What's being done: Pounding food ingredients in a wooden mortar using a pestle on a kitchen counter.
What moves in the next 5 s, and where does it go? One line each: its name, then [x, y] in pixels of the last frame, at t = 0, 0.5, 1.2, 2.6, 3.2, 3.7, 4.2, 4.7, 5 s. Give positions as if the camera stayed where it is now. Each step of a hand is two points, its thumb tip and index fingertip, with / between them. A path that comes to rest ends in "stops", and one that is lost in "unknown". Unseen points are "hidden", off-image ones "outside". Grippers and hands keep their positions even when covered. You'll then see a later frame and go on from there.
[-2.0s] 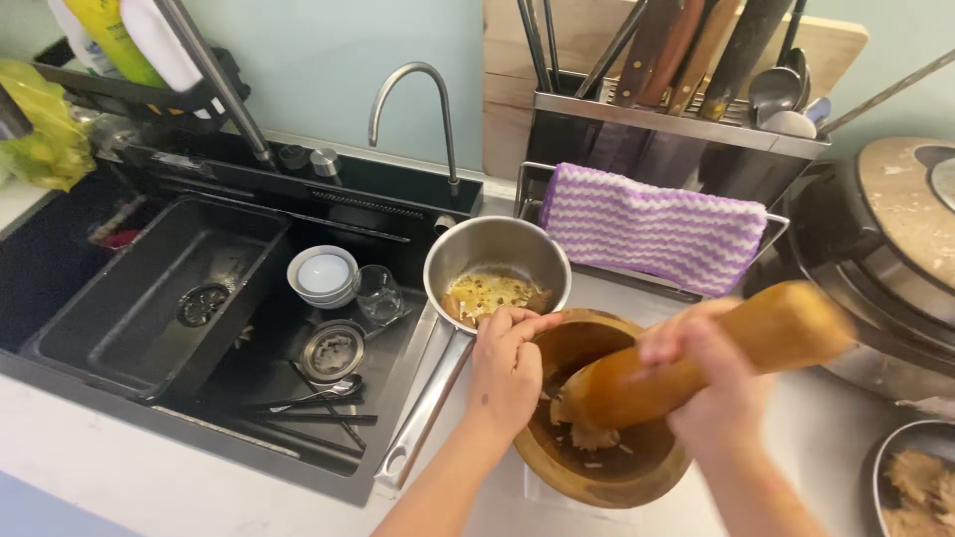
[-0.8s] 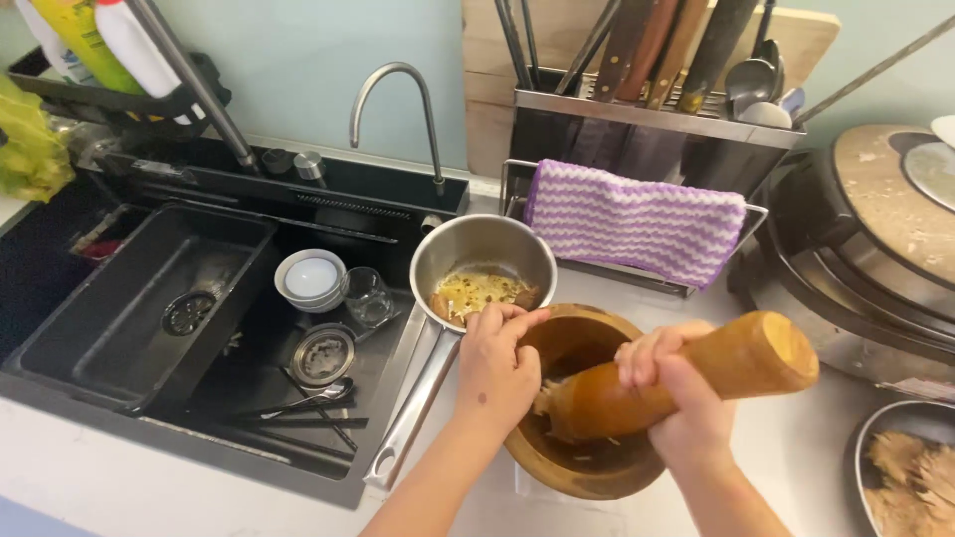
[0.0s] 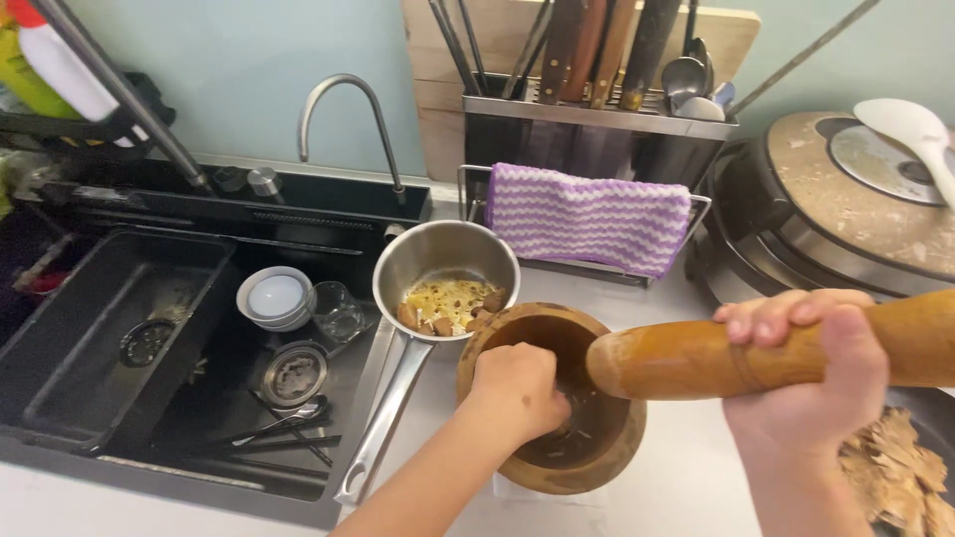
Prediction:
wooden pestle: [776, 352] [759, 348] [619, 331] [662, 310] [689, 282] [650, 317] [596, 332] [615, 314] [602, 336]
left hand: [554, 398]/[538, 391] [556, 393]/[541, 383] [479, 352]/[502, 328] [476, 347]/[495, 336] [471, 346]/[477, 330] stops
right hand: [852, 318]/[804, 339] [862, 315]/[814, 337] [615, 297]/[615, 300] [667, 287]/[651, 296] [776, 248]/[737, 268] [629, 298]/[621, 309] [594, 298]/[595, 307] [616, 285]/[608, 293] [586, 300]/[585, 309]

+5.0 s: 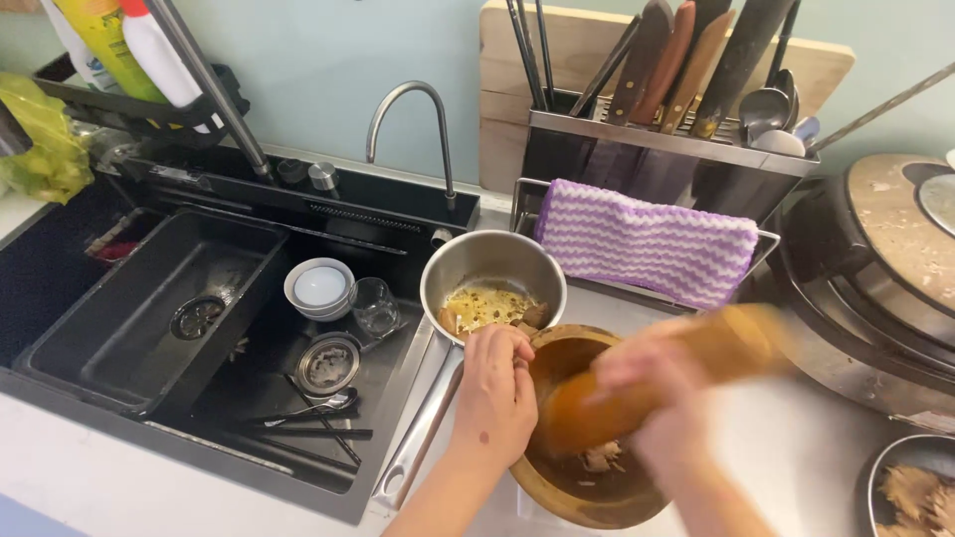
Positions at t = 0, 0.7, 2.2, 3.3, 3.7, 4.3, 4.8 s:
wooden pestle: [664, 380] [779, 383] [697, 379] [816, 372] [793, 345] [754, 355] [669, 374]
left hand: [517, 370]/[523, 354] [516, 371]/[523, 357] [536, 389]/[543, 376] [549, 365]/[565, 347] [528, 378]/[554, 356] [518, 375]/[538, 342] [519, 371]/[538, 340]
right hand: [650, 341]/[646, 349] [921, 356]/[847, 374] [695, 343]/[697, 345] [947, 354]/[871, 367] [952, 310]/[872, 338] [820, 328]/[772, 341] [639, 359]/[651, 354]

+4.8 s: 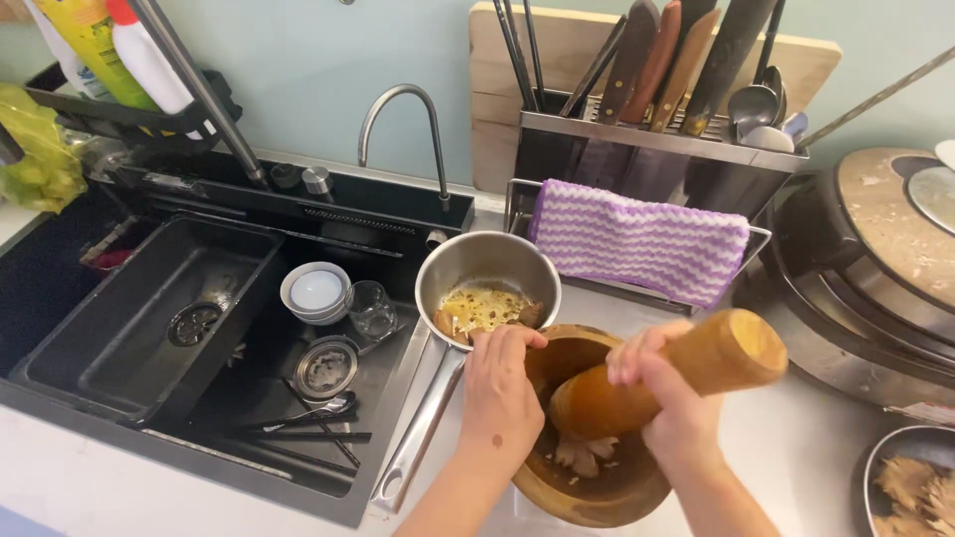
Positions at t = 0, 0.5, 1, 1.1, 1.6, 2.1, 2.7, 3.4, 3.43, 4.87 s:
wooden pestle: [667, 377] [674, 393] [714, 377] [771, 387] [769, 414] [781, 378] [695, 396] [765, 355] [732, 363] [686, 383]
right hand: [636, 362]/[648, 357] [672, 365]/[670, 366] [700, 359]/[700, 361] [828, 366]/[790, 371] [855, 408]/[805, 411] [796, 355]/[770, 363] [686, 366]/[680, 362] [764, 322]/[742, 335] [721, 332]/[711, 340] [678, 356]/[669, 367]

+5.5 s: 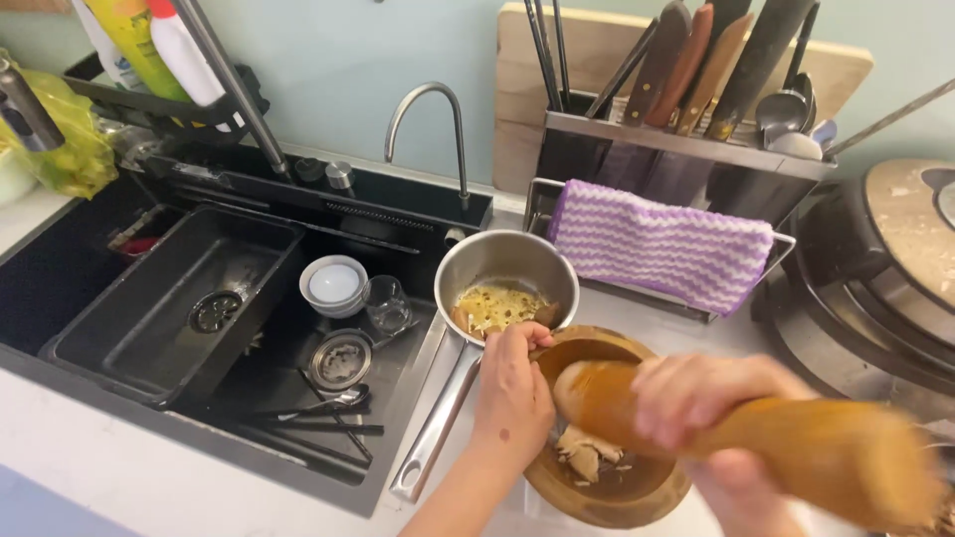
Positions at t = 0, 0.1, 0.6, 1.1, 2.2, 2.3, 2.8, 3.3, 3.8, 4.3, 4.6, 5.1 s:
wooden pestle: [746, 437] [664, 435] [670, 418] [713, 389] [753, 366] [708, 368] [742, 345] [797, 373] [833, 398] [821, 383] [706, 393] [738, 383]
flattened piece of cooked meat: [588, 450] [588, 450] [588, 450] [588, 450] [588, 450] [588, 450] [588, 450] [588, 450] [623, 416] [593, 436] stops
left hand: [530, 370]/[541, 339] [529, 372]/[539, 340] [529, 369]/[539, 338] [527, 368]/[538, 339] [530, 372]/[538, 342] [529, 370]/[538, 339] [530, 370]/[540, 341] [570, 429]/[579, 389] [601, 417]/[588, 389] [559, 361]/[586, 350] [530, 375]/[553, 350] [527, 367]/[544, 346]
right hand: [724, 466]/[699, 425] [632, 447]/[623, 420] [647, 432]/[637, 410] [715, 386]/[688, 381] [771, 341]/[739, 338] [716, 340]/[700, 342] [769, 316]/[738, 333] [855, 356]/[802, 365] outside/[887, 398] outside/[896, 377] [714, 357]/[698, 359] [748, 369]/[710, 374]

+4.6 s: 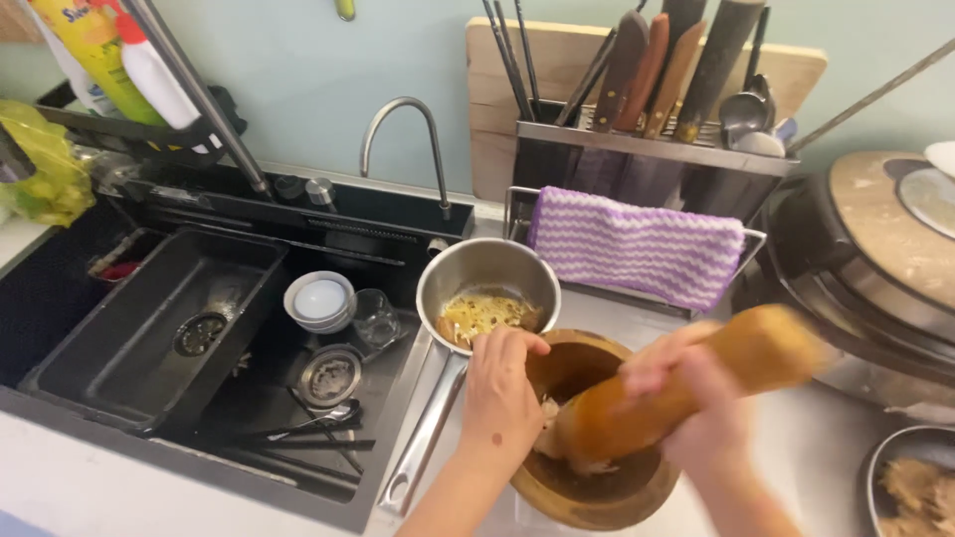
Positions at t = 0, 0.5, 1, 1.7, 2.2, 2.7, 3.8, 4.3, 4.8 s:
wooden pestle: [686, 388] [714, 377] [747, 370] [660, 355] [704, 373] [754, 360] [651, 367] [726, 387] [897, 491]
flattened piece of cooked meat: [564, 443] [564, 443] [564, 443] [564, 443] [564, 443] [564, 443] [564, 443] [564, 443] [612, 470]
left hand: [516, 377]/[537, 352] [513, 369]/[528, 347] [513, 369]/[527, 344] [513, 369]/[527, 345] [512, 370]/[530, 351] [509, 375]/[528, 351] [514, 372]/[524, 350] [537, 402]/[556, 378] [556, 449]/[586, 432]
right hand: [693, 352]/[679, 355] [722, 363]/[688, 369] [810, 356]/[759, 370] [651, 328]/[649, 327] [697, 364]/[678, 359] [783, 331]/[744, 340] [631, 336]/[638, 331] [727, 356]/[717, 358] outside

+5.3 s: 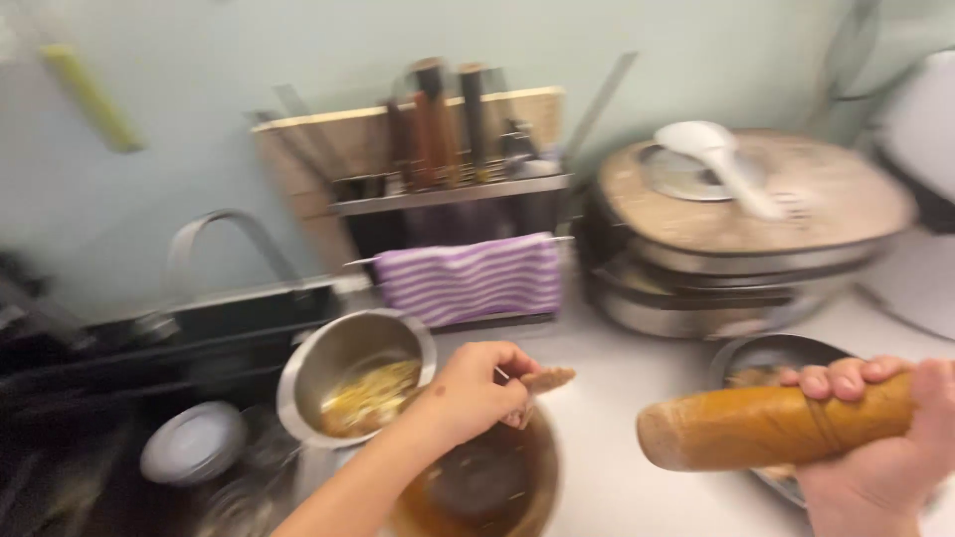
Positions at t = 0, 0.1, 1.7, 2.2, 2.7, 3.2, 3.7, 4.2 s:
wooden pestle: [791, 421] [872, 414] [629, 351] [552, 366] [556, 338] [492, 355] [452, 389] [471, 389]
flattened piece of cooked meat: [543, 382] [622, 348] hidden hidden hidden hidden hidden hidden
left hand: [519, 395]/[539, 380] [587, 369]/[608, 358] [409, 338]/[410, 329] [363, 424]/[350, 407] [455, 472]/[440, 461] [386, 437]/[394, 394] [378, 432]/[391, 398] [376, 432]/[391, 404]
right hand: [925, 378]/[875, 405] outside/[950, 408] [713, 281]/[698, 302] [594, 306]/[572, 335] [608, 275]/[592, 307] [487, 334]/[488, 347] [471, 349]/[474, 350] [461, 365]/[461, 369]

